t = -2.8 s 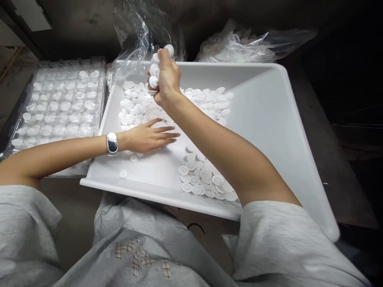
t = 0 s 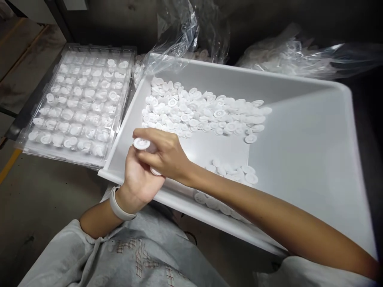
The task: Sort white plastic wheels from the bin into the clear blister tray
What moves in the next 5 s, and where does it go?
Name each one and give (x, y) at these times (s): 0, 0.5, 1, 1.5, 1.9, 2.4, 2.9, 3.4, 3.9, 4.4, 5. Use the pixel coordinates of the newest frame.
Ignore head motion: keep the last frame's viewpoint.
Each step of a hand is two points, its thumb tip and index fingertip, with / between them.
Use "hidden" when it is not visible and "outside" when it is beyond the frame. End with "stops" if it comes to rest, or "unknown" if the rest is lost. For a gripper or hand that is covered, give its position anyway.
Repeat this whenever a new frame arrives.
handful of white plastic wheels: (147, 150) (141, 152) (144, 154) (153, 153) (153, 154) (158, 152) stops
left hand: (140, 142)/(161, 138) (136, 142)/(148, 140) (137, 140)/(150, 129) (143, 140)/(152, 123) (147, 142)/(154, 123) (149, 143)/(159, 126) stops
right hand: (140, 148)/(130, 140) (136, 148)/(130, 143) (143, 159)/(133, 149) (157, 151)/(147, 136) (160, 143)/(157, 142) (164, 125)/(164, 122) (168, 130)/(168, 126) (172, 151)/(172, 138) (173, 152)/(169, 138) (177, 142)/(181, 140) (175, 148)/(178, 142)

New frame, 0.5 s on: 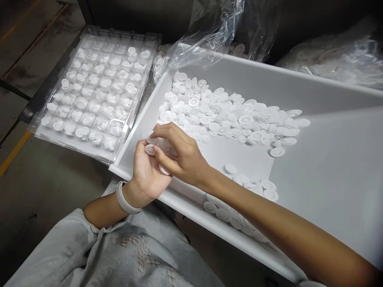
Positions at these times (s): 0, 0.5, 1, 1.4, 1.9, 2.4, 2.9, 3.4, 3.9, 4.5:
handful of white plastic wheels: (158, 153) (161, 156) (171, 155) (172, 157) (179, 155) (178, 153) (180, 154) (181, 153) (179, 153) (178, 152)
left hand: (153, 140)/(167, 141) (154, 139)/(168, 128) (163, 140)/(174, 123) (167, 143)/(178, 123) (171, 145)/(183, 126) (172, 145)/(183, 123) (172, 147)/(184, 126) (173, 146)/(185, 125) (172, 146)/(181, 126) (171, 145)/(181, 126)
right hand: (155, 148)/(149, 142) (161, 161)/(155, 150) (180, 155)/(171, 137) (185, 147)/(181, 145) (189, 126)/(191, 124) (195, 133)/(195, 128) (195, 157)/(196, 141) (197, 158)/(194, 142) (204, 148)/(208, 146) (201, 154)/(204, 147)

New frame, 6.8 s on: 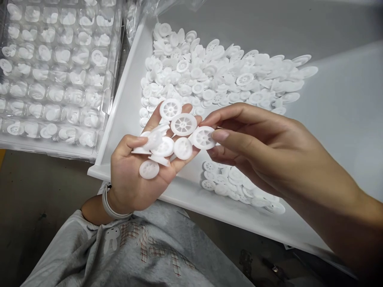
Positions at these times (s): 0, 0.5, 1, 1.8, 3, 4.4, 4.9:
handful of white plastic wheels: (169, 139) (170, 140) (170, 141) (168, 140) (173, 154) (172, 149) (172, 144)
white plastic wheel: hidden hidden hidden hidden (177, 121) (208, 127) hidden
left hand: (153, 135)/(167, 101) (154, 136)/(167, 101) (156, 137)/(168, 102) (156, 137)/(171, 107) (160, 138)/(179, 106) (160, 137)/(175, 103) (156, 137)/(170, 104)
right hand: (205, 131)/(202, 128) (218, 137)/(220, 129) (208, 142)/(221, 136) (192, 140)/(207, 135) (182, 126)/(180, 119) unknown

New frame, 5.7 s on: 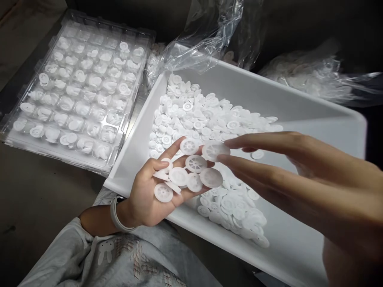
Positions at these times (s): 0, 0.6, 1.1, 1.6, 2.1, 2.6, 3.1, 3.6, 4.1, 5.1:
handful of white plastic wheels: (184, 171) (188, 172) (184, 171) (177, 176) (176, 174) (176, 170) (182, 169) (173, 162) (172, 163) (175, 167)
white plastic wheel: hidden (218, 157) outside hidden hidden hidden hidden hidden hidden hidden
left hand: (172, 158)/(187, 137) (176, 161)/(189, 138) (174, 160)/(187, 139) (164, 152)/(186, 155) (163, 151)/(187, 147) (165, 152)/(190, 133) (162, 151)/(185, 133) (150, 147)/(180, 132) (152, 150)/(181, 133) (155, 148)/(179, 133)

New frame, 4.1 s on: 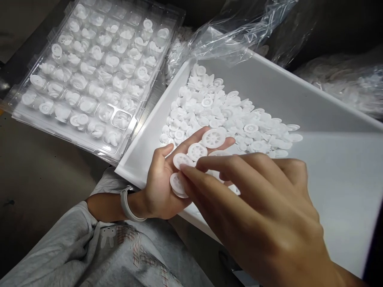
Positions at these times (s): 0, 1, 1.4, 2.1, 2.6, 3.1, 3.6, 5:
handful of white plastic wheels: (194, 157) (198, 162) (197, 162) (197, 163) (198, 164) (196, 159) (192, 157) (197, 162)
left hand: (174, 141)/(210, 125) (177, 139)/(208, 125) (173, 140)/(203, 122) (174, 139)/(203, 121) (178, 141)/(202, 122) (180, 141)/(203, 118) (178, 141)/(190, 116) (189, 145)/(204, 121)
right hand: (197, 178)/(186, 175) (205, 209)/(187, 199) (205, 212)/(189, 215) (205, 218)/(188, 215) (198, 211)/(189, 207) (199, 193)/(204, 185) (206, 184)/(210, 190) (202, 176)/(209, 163)

